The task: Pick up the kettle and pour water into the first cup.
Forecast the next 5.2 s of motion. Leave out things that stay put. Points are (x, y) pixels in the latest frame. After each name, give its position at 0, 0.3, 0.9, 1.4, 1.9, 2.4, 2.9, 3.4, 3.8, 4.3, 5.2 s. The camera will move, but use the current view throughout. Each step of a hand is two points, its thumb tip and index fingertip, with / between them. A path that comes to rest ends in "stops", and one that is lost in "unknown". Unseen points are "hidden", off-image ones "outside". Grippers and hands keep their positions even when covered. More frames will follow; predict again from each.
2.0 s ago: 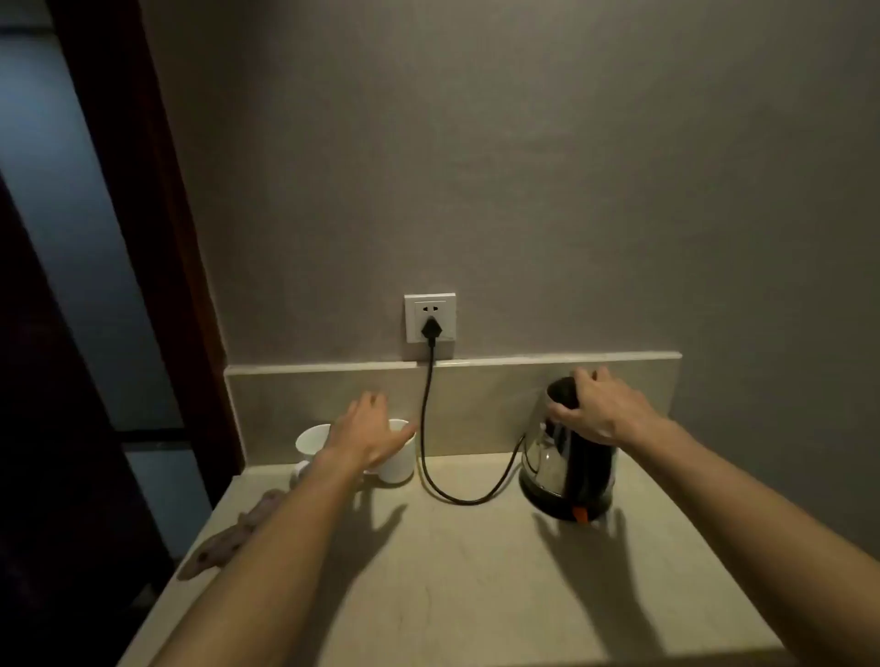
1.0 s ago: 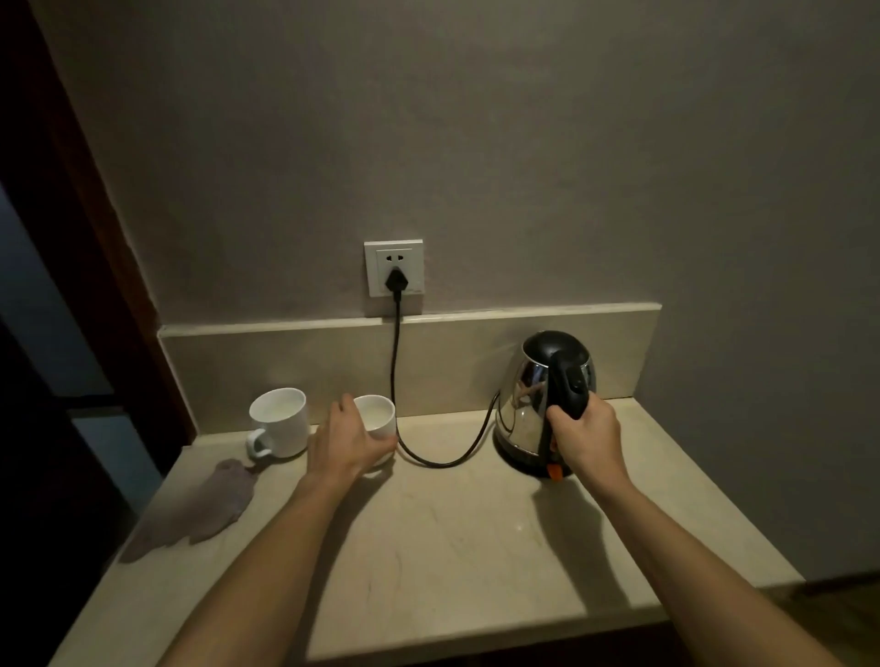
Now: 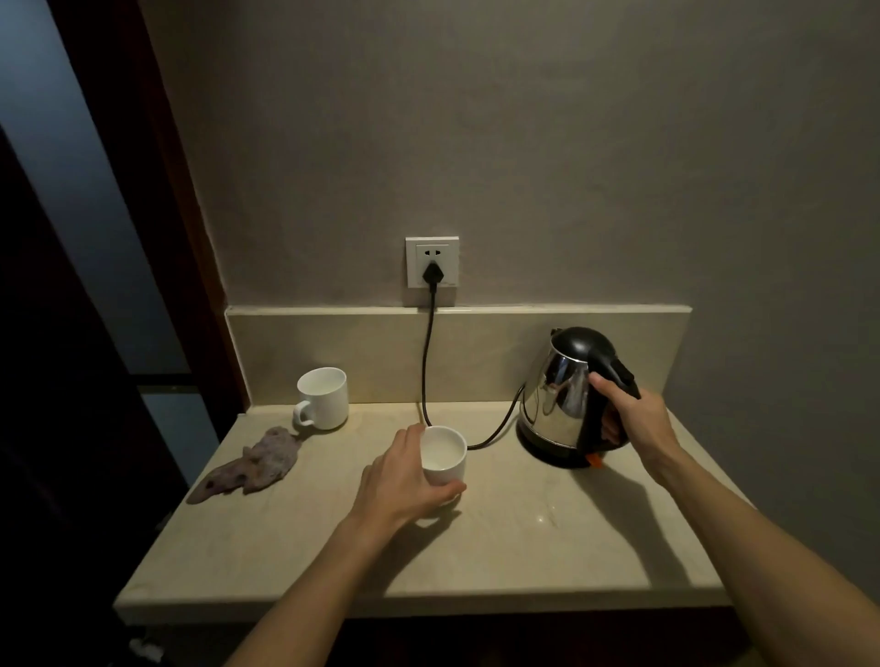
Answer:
steel electric kettle with black handle: (569, 395) (571, 394) (569, 396) (567, 393) (556, 378) (540, 448) (553, 471) (547, 470) (545, 465) (543, 456) (543, 446)
right hand: (593, 381)/(594, 393) (603, 378)/(605, 399) (612, 372)/(610, 400) (609, 361)/(611, 388) (601, 329)/(610, 362) (566, 375)/(587, 406) (556, 391)/(578, 415) (532, 386)/(559, 405) (525, 378)/(552, 399) (514, 371)/(542, 388) (505, 362)/(535, 378)

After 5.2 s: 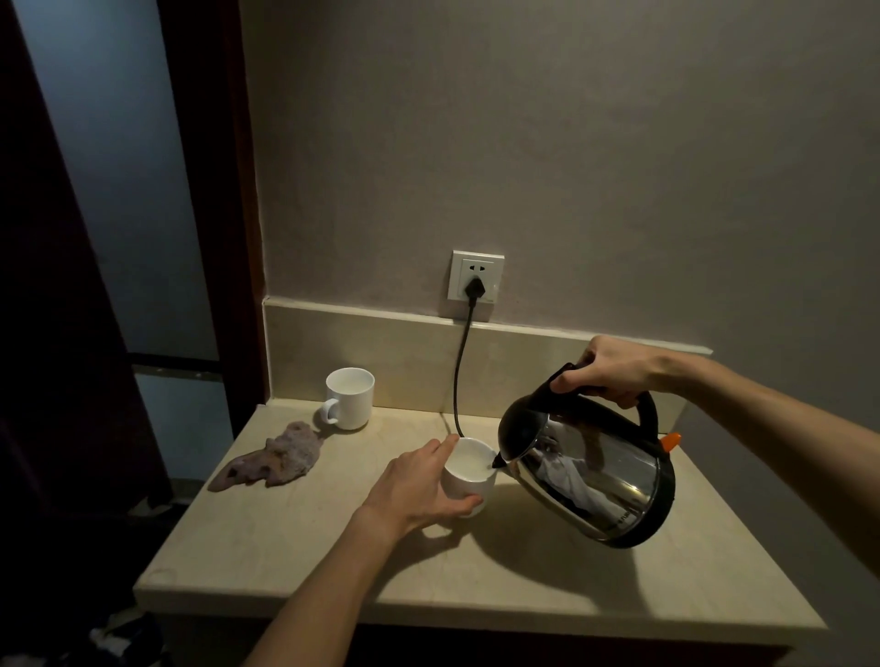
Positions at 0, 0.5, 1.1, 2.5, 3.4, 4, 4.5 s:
right hand: (554, 382)/(578, 401) (550, 380)/(575, 396) (546, 381)/(573, 394) (538, 380)/(566, 395) (533, 379)/(562, 393) stops

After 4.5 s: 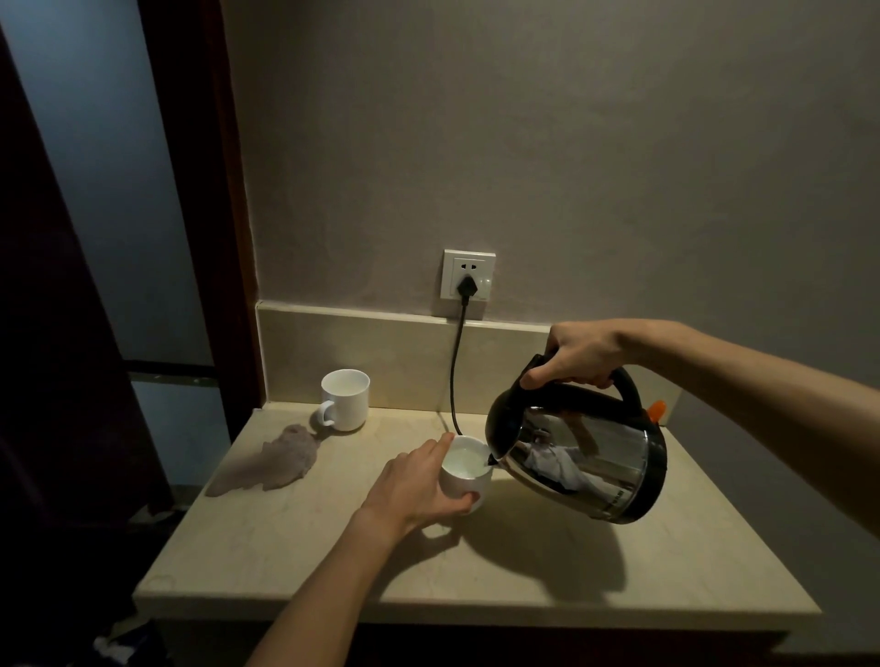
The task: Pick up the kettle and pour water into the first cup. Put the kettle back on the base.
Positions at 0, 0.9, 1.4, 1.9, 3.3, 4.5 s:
steel electric kettle with black handle: (577, 450) (578, 453) (587, 479) (604, 402) (600, 421) (600, 420)
white ceramic mug: (466, 472) (466, 472) (465, 472) (467, 473) (467, 471) (435, 439)
left hand: (477, 491)/(454, 426) (477, 492)/(456, 427) (480, 493)/(453, 424) (481, 492)/(457, 429) (480, 493)/(457, 432) (453, 455)/(426, 415)
right hand: (522, 376)/(549, 388) (527, 377)/(554, 390) (576, 399)/(602, 424) (664, 351)/(678, 386) (652, 395)/(650, 434) (654, 398)/(650, 434)

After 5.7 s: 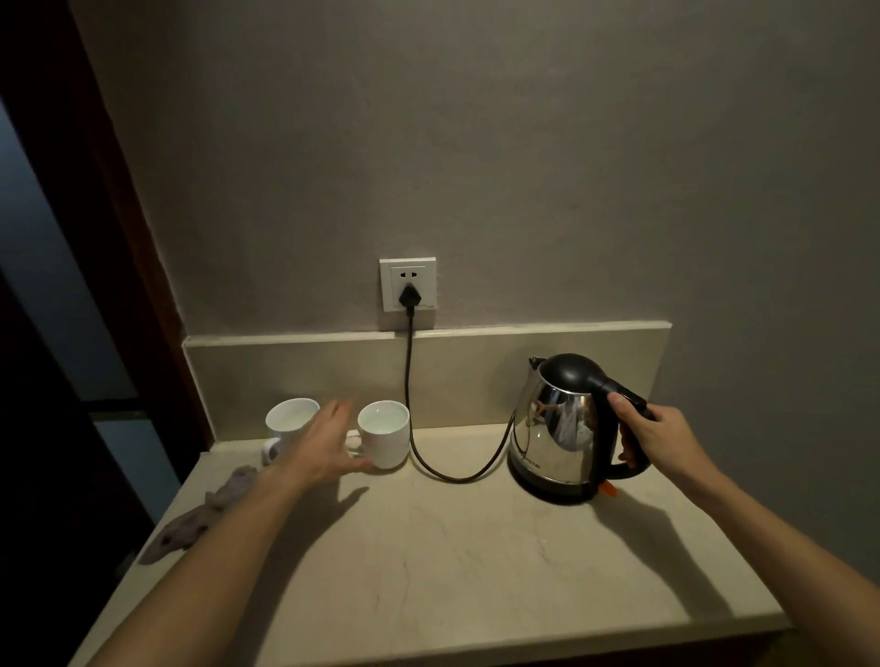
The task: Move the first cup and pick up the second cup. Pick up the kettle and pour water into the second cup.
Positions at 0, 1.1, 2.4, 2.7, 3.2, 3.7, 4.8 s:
steel electric kettle with black handle: (564, 426) (565, 424) (567, 428) (569, 428) (566, 427) (554, 417) (577, 510)
white ceramic mug: (291, 425) (302, 432) (455, 516) stops
left hand: (373, 463)/(354, 410) (321, 443)/(280, 414) (469, 541)/(445, 475) (470, 547)/(449, 475) (472, 547)/(446, 469) stops
right hand: (613, 399)/(617, 437) (613, 400)/(617, 435) (612, 399)/(617, 438) (614, 399)/(615, 437) (607, 391)/(614, 418) (603, 360)/(615, 391) (545, 423)/(569, 439)

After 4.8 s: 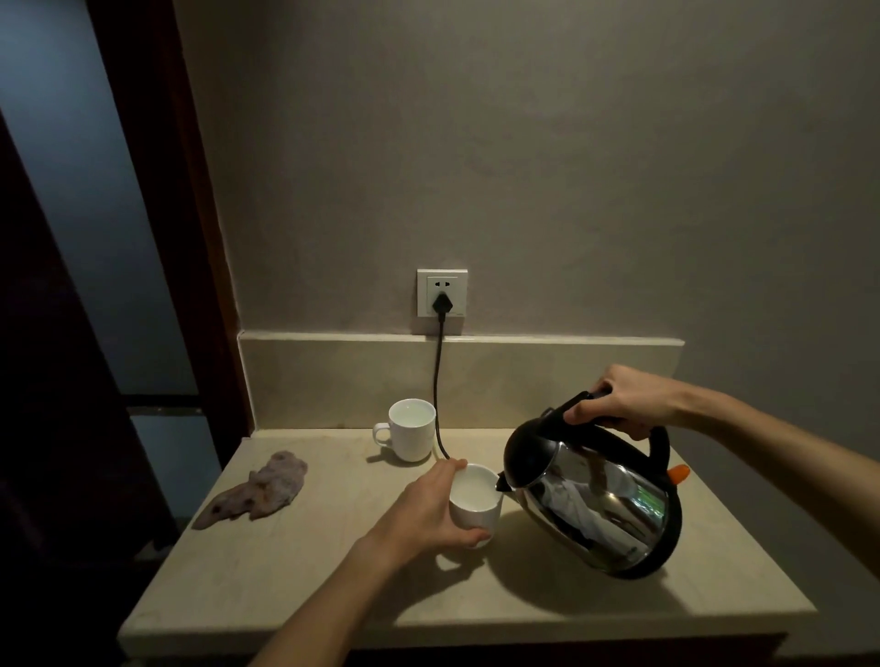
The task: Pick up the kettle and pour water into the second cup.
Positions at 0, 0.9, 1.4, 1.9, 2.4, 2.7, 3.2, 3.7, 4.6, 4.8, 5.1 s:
steel electric kettle with black handle: (593, 494) (593, 486) (590, 477) (587, 470) (586, 469) (587, 468) stops
right hand: (566, 414)/(587, 433) (555, 406)/(580, 420) (535, 401)/(566, 413) (527, 401)/(558, 411) (523, 401)/(555, 409) (522, 401)/(554, 408) (520, 402)/(552, 408) (520, 406)/(552, 408) (515, 407)/(548, 409) stops

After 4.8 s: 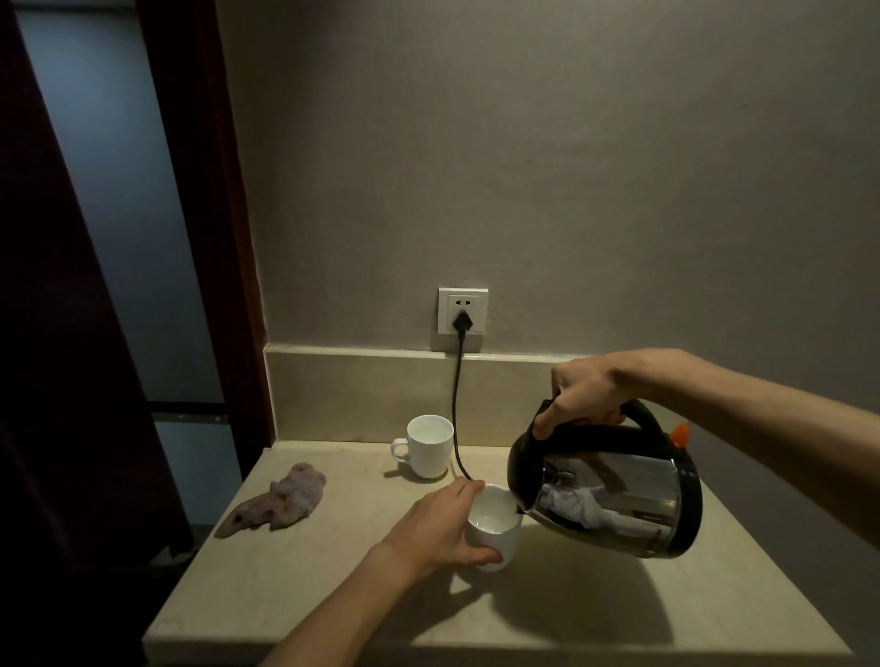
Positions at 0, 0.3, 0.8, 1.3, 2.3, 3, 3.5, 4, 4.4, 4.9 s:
steel electric kettle with black handle: (605, 487) (604, 486) (603, 483) (601, 482) (599, 478) (596, 476) (595, 473) (593, 470) (597, 478) (612, 498)
right hand: (535, 428)/(569, 431) (532, 427)/(566, 430) (529, 428)/(563, 428) (528, 428)/(560, 427) (522, 427)/(553, 428) (519, 428)/(548, 426) (516, 430)/(547, 426) (510, 431)/(543, 427) (522, 430)/(554, 427) (552, 423)/(584, 436)

